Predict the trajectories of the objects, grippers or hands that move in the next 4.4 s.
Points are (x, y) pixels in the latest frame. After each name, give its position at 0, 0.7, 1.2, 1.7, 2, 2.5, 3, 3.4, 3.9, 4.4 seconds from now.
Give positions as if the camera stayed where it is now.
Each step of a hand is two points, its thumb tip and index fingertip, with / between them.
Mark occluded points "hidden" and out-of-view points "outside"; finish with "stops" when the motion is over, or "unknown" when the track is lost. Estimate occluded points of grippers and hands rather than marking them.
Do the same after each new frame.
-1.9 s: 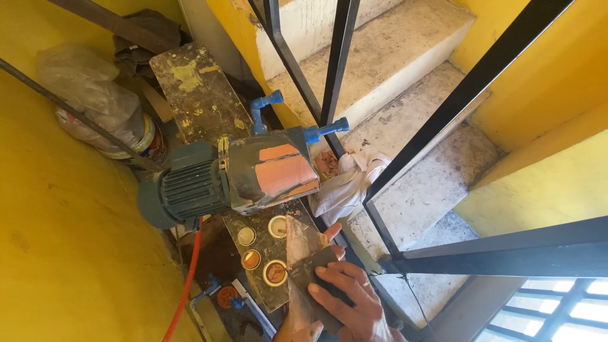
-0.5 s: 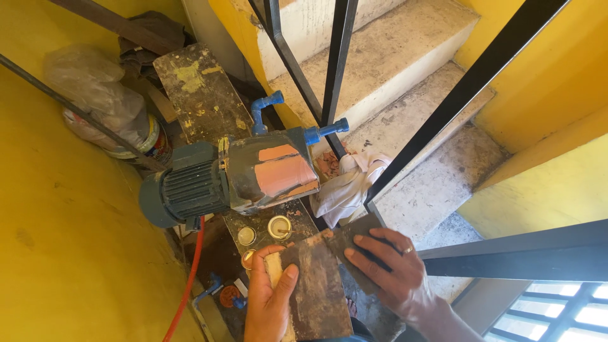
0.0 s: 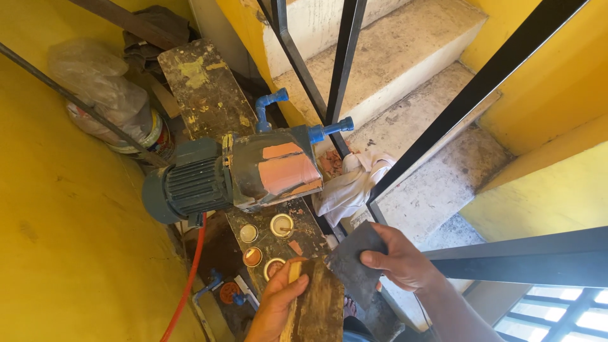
wide putty scraper with wooden grip: (314, 304) (298, 282) (301, 291) (277, 309) (281, 318) (289, 317) (308, 315) (307, 320) (313, 323) (312, 317)
small dark metal putty blade: (357, 263) (366, 262) (351, 240) (349, 224) (345, 224) (347, 221) (335, 224) (335, 222) (348, 240) (371, 243)
left hand: (302, 277)/(310, 260) (277, 260)/(270, 245) (287, 270)/(280, 253) (254, 290)/(247, 276) (257, 300)/(249, 287) (264, 300)/(255, 287) (285, 301)/(276, 289) (285, 307)/(276, 296) stops
right hand: (369, 256)/(353, 239) (366, 288)/(364, 270) (351, 256)/(348, 243) (351, 218)/(345, 210) (345, 218)/(340, 211) (349, 215)/(346, 205) (348, 234)/(333, 222) (351, 233)/(331, 221) (347, 238)/(344, 223) (371, 242)/(372, 232)

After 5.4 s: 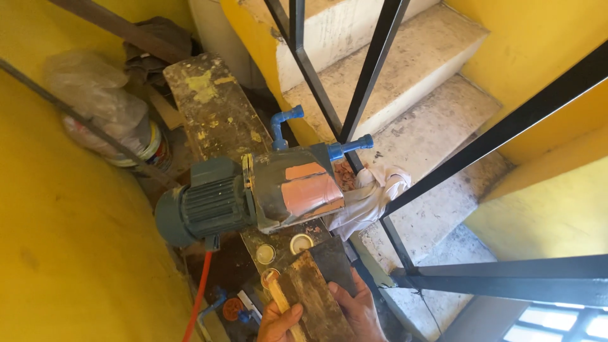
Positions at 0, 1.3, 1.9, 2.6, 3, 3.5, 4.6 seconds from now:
wide putty scraper with wooden grip: (309, 300) (277, 279) (270, 269) (263, 228) (265, 226) (266, 226) (276, 257)
small dark metal putty blade: (334, 266) (310, 285) (315, 291) (320, 164) (323, 170) (324, 174) (357, 183)
left hand: (296, 307)/(304, 282) (261, 272)/(272, 258) (254, 265)/(274, 244) (245, 227)/(251, 215) (247, 225)/(253, 215) (249, 224)/(255, 212) (259, 254)/(263, 242)
right hand: (333, 286)/(334, 267) (309, 307)/(306, 292) (315, 286)/(316, 267) (317, 155)/(316, 140) (321, 162)/(319, 145) (323, 165)/(322, 151) (356, 171)/(355, 152)

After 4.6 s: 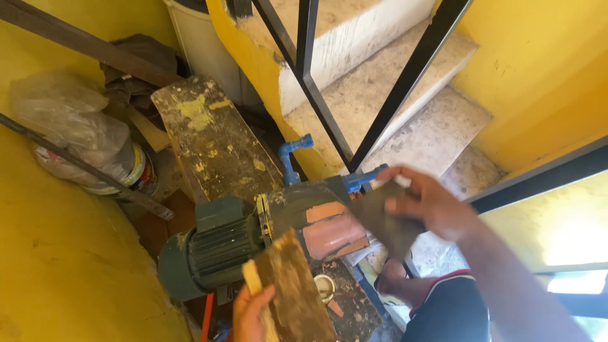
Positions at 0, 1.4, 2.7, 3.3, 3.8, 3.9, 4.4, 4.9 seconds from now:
wide putty scraper with wooden grip: (288, 292) (293, 279) (289, 278) (291, 277) (290, 275) (290, 274) (289, 275) (286, 282)
small dark metal putty blade: (387, 219) (350, 207) (366, 202) (351, 198) (351, 201) (353, 201) (373, 197) (436, 209)
left hand: (269, 290)/(271, 275) (272, 278)/(277, 260) (271, 276)/(278, 259) (272, 274)/(278, 258) (272, 273)/(278, 259) (272, 273)/(279, 258) (270, 273)/(276, 257) (265, 281)/(272, 265)
right hand: (387, 207)/(379, 182) (360, 211)/(343, 207) (376, 206)/(359, 202) (361, 200)/(346, 197) (360, 204)/(345, 200) (363, 205)/(347, 200) (379, 201)/(364, 198) (424, 215)/(415, 202)

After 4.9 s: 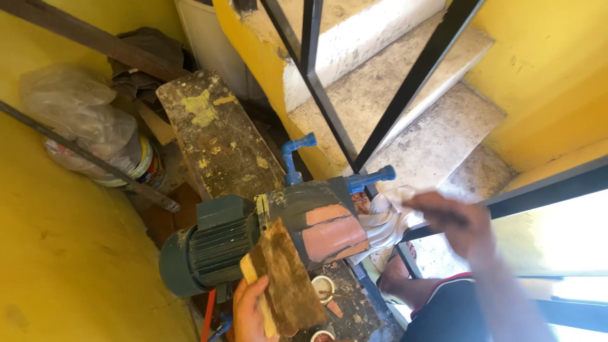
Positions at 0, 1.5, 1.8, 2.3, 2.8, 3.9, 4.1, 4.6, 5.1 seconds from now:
wide putty scraper with wooden grip: (282, 280) (233, 284) (256, 288) (263, 285) (259, 287) (267, 286) (272, 273) stops
small dark metal putty blade: (437, 214) (356, 223) (357, 222) (361, 228) (357, 220) (392, 218) (348, 207) (332, 202) (345, 199)
left hand: (261, 279)/(269, 262) (214, 286)/(220, 271) (235, 291)/(230, 271) (243, 289)/(237, 271) (239, 291)/(231, 273) (247, 288)/(252, 267) (251, 276)/(255, 259) stops
right hand: (424, 220)/(415, 206) (367, 233)/(351, 209) (366, 234)/(351, 210) (365, 249)/(353, 219) (361, 243)/(349, 213) (396, 228)/(396, 214) (354, 214)/(353, 207) (336, 205)/(338, 201) (347, 203)/(349, 196)

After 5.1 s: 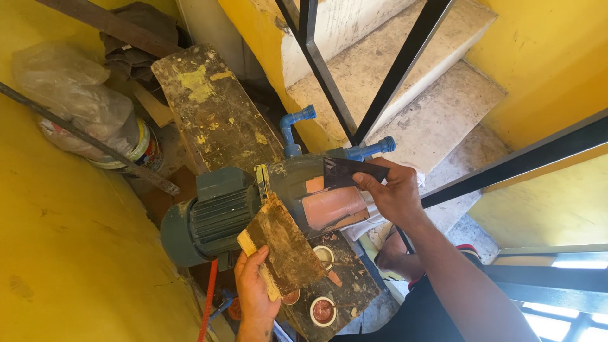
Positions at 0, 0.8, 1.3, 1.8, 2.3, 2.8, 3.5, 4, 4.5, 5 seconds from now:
wide putty scraper with wooden grip: (281, 247) (279, 248) (284, 271) (286, 286) (262, 291) (259, 296) (267, 296) (265, 297) (270, 297) (273, 296)
small dark metal putty blade: (352, 173) (377, 163) (427, 199) (349, 294) (359, 238) (388, 241) (408, 220) (371, 201) (361, 202) (370, 180)
left hand: (261, 249)/(266, 236) (258, 249)/(263, 235) (262, 271)/(265, 254) (267, 289)/(272, 271) (242, 292)/(249, 275) (238, 298)/(244, 281) (249, 299)/(252, 285) (246, 299)/(249, 283) (251, 300)/(254, 285) (253, 299)/(255, 284)
right hand: (355, 176)/(356, 170) (379, 168)/(379, 165) (433, 211)/(434, 196) (368, 316)/(364, 306) (362, 239)/(367, 229) (392, 238)/(395, 229) (397, 222)/(397, 213) (374, 212)/(375, 205) (367, 204)/(368, 194) (374, 182)/(374, 171)

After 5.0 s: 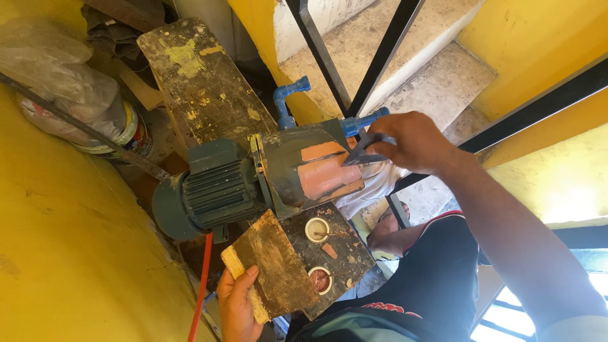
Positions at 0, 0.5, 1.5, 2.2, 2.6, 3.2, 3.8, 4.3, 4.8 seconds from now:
wide putty scraper with wooden grip: (271, 267) (272, 266) (274, 269) (284, 271) (328, 281) (283, 273) (282, 275) (279, 279) (277, 282)
small dark metal putty blade: (367, 150) (368, 166) (370, 148) (388, 138) (365, 248) (384, 174) (369, 167) (368, 159) (369, 141)
left hand: (251, 269)/(253, 256) (255, 267)/(258, 253) (255, 270)/(257, 257) (266, 269)/(266, 252) (310, 274)/(319, 255) (264, 266)/(273, 252) (262, 269)/(271, 253) (260, 274)/(268, 257) (260, 277)/(265, 262)
right hand: (370, 152)/(370, 141) (372, 175)/(371, 168) (372, 150)/(367, 131) (390, 135)/(386, 123) (366, 237)/(353, 222) (399, 179)/(398, 172) (379, 176)/(378, 169) (372, 157)/(368, 148) (368, 142)/(362, 122)

